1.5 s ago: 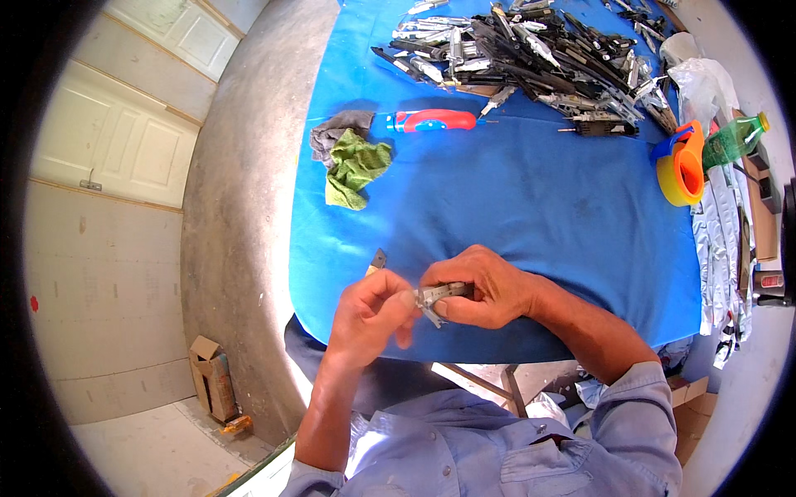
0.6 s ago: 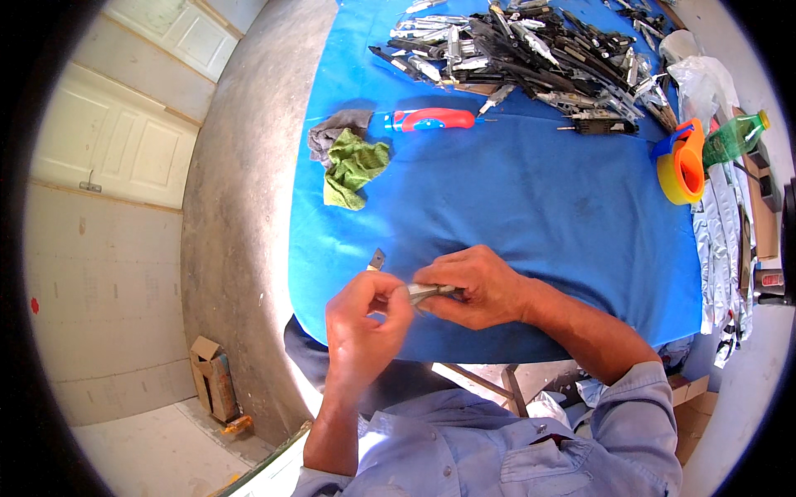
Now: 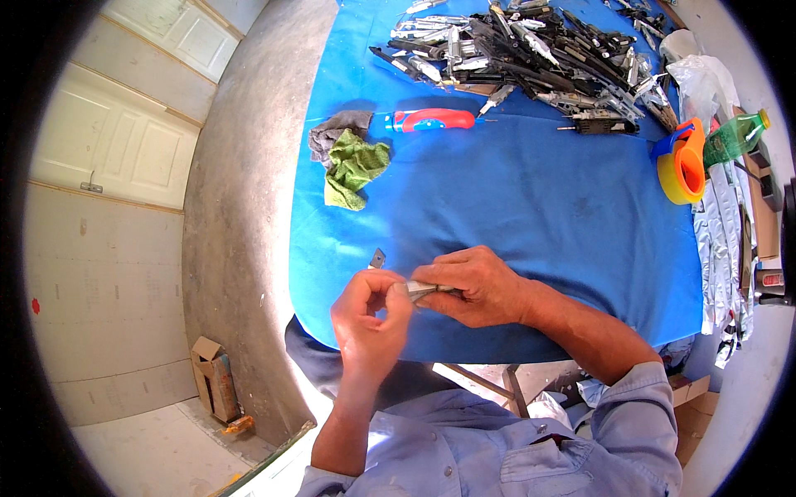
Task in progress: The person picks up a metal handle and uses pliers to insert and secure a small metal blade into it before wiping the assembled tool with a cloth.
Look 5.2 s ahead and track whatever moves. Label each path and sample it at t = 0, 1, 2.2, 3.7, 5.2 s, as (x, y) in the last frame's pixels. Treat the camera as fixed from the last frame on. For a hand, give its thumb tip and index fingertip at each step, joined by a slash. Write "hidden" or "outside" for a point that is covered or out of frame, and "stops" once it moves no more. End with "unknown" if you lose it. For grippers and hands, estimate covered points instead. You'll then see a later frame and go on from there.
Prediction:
left hand: (394, 285)/(395, 287) (395, 293)/(394, 284) (389, 289)/(389, 282) (395, 304)/(398, 298) (296, 347)/(293, 335)
right hand: (426, 306)/(419, 288) (422, 304)/(417, 288) (427, 298)/(423, 280) (431, 307)/(425, 294) (430, 285)/(421, 268)

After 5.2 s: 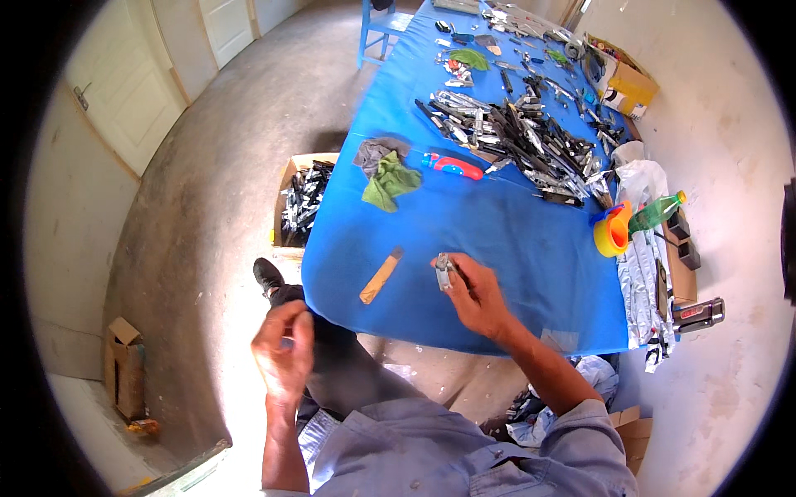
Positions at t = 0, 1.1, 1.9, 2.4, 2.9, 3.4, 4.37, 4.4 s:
silver and black metal handle: (444, 272) (355, 362) (357, 375) (333, 384) (331, 397) (332, 401) (332, 377) (334, 377)
left hand: (303, 316)/(300, 305) (359, 369)/(332, 343) (373, 393)/(332, 357) (340, 383)/(323, 362) (307, 385)/(324, 378) (301, 377)/(331, 387) (265, 370)/(318, 370) (262, 370)/(316, 367)
right hand: (446, 274)/(437, 263) (360, 362)/(347, 366) (363, 375)/(345, 364) (339, 390)/(334, 397) (338, 414)/(328, 405) (339, 417)/(333, 403) (340, 399)/(329, 390) (341, 396)/(329, 386)

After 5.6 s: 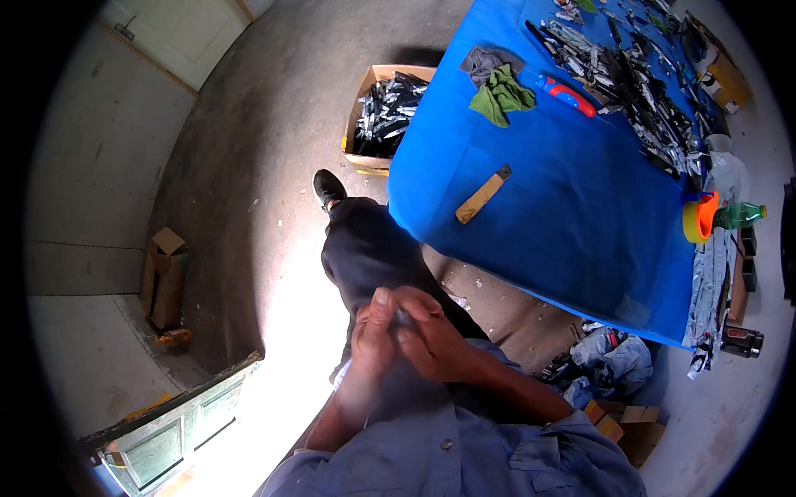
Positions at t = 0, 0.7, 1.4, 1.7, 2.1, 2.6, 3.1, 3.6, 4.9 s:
silver and black metal handle: (402, 318) (413, 307) (439, 294) (436, 296) (441, 294) (463, 271) (512, 222) (536, 182) (536, 189)
left hand: (378, 290)/(420, 321) (388, 283)/(429, 292) (414, 268)/(423, 271) (408, 267)/(421, 277) (416, 262)/(428, 275) (435, 228)/(439, 245) (457, 200)/(442, 195) (473, 209)/(465, 195) (496, 103)/(496, 95)
right hand: (401, 334)/(386, 298) (407, 327)/(393, 296) (434, 307)/(435, 293) (438, 308)/(429, 306) (446, 309)/(434, 301) (475, 288)/(456, 277) (527, 237)/(514, 225) (544, 197)/(542, 186) (543, 209)/(553, 202)

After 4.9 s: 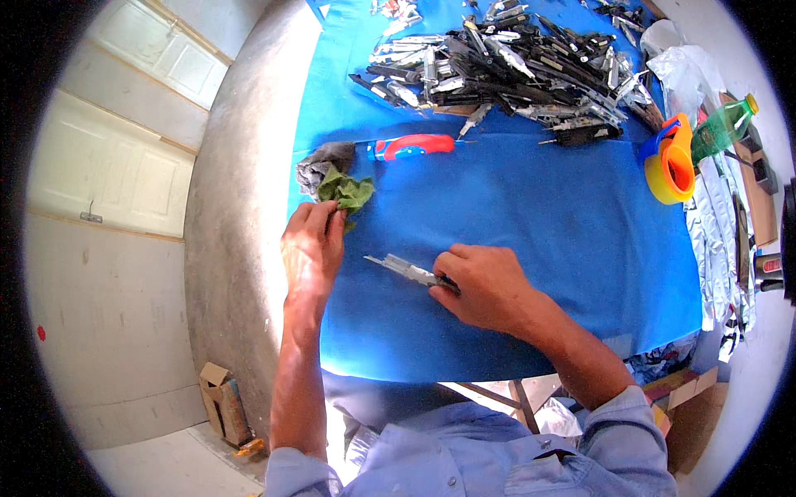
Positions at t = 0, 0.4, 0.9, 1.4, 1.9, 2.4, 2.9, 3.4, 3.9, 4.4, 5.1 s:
silver and black metal handle: (420, 275) (446, 279) (419, 274) (419, 276) (422, 279) (445, 281) (422, 276) (421, 272) (430, 272) (432, 271) (423, 272)
green cloth: (345, 194) (423, 250) (389, 236) (390, 232) (399, 245) (415, 261) (396, 249) (413, 246) (417, 252) (416, 251) (392, 230)
left hand: (338, 214)/(335, 204) (425, 278)/(422, 274) (380, 253)/(374, 253) (381, 243)/(371, 249) (394, 261)/(386, 262) (421, 287)/(416, 284) (397, 274)/(392, 272) (393, 257)/(388, 257) (412, 272)/(407, 272) (410, 276)/(407, 271) (374, 241)/(369, 244)

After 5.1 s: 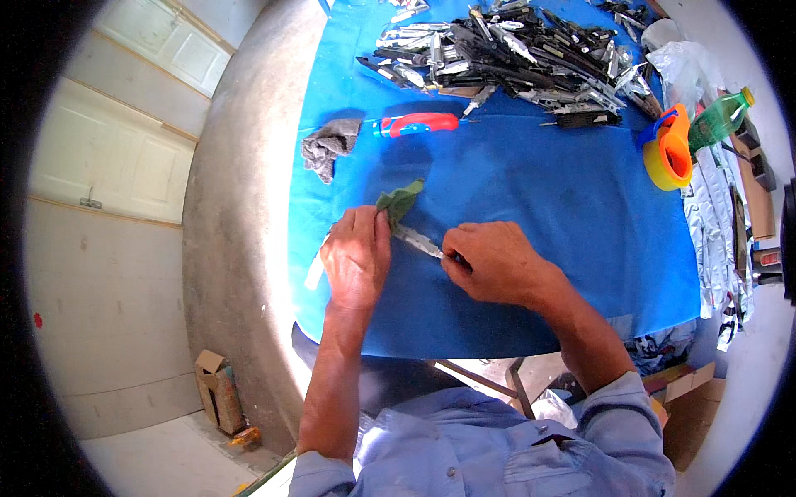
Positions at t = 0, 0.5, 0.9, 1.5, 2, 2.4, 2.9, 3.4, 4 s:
silver and black metal handle: (427, 246) (428, 246) (442, 255) (421, 242) (423, 244) (428, 241) (420, 238) (429, 241) (434, 242)
green cloth: (397, 204) (398, 204) (422, 220) (396, 195) (404, 206) (405, 215) (388, 196) (403, 211) (416, 216)
left hand: (379, 214)/(374, 217) (380, 216)/(375, 217) (416, 244)/(410, 241) (378, 209)/(372, 211) (396, 224)/(391, 225) (402, 245)/(397, 240) (368, 204)/(365, 208) (402, 236)/(397, 235) (408, 235)/(403, 233)
right hand: (447, 259)/(456, 256) (455, 262)/(464, 248) (433, 259)/(443, 244) stops

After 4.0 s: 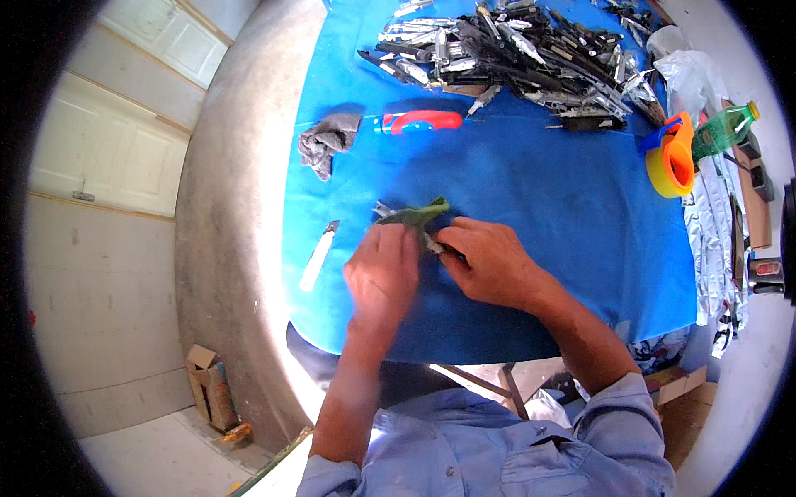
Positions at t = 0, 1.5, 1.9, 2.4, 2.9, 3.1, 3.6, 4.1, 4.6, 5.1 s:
silver and black metal handle: (433, 244) (425, 240) (418, 244) (422, 238) (422, 237) (400, 245) (400, 245) (400, 245) (400, 245) (409, 241)
blade with tan taped grip: (318, 256) (318, 256) (313, 256) (288, 270) (261, 305) (260, 335) (275, 377) (239, 394) (254, 382) (287, 316)
green cloth: (415, 216) (376, 208) (321, 200) stops
left hand: (406, 236)/(402, 234) (363, 219)/(359, 216) (321, 252)/(304, 241) (329, 270)/(317, 261) (307, 288)/(321, 284) (315, 315)/(333, 316) (336, 344)/(348, 343) (303, 347)/(316, 354) (310, 340)/(320, 337) (337, 278)/(349, 284)
right hand: (448, 255)/(444, 248) (445, 253)/(437, 241) (443, 265)/(440, 252) (433, 259)/(440, 239) (438, 258)/(440, 237) (386, 297)/(388, 274) (351, 329)/(353, 326) (388, 385)/(409, 386) (488, 381)/(481, 374) (431, 255)/(435, 233)

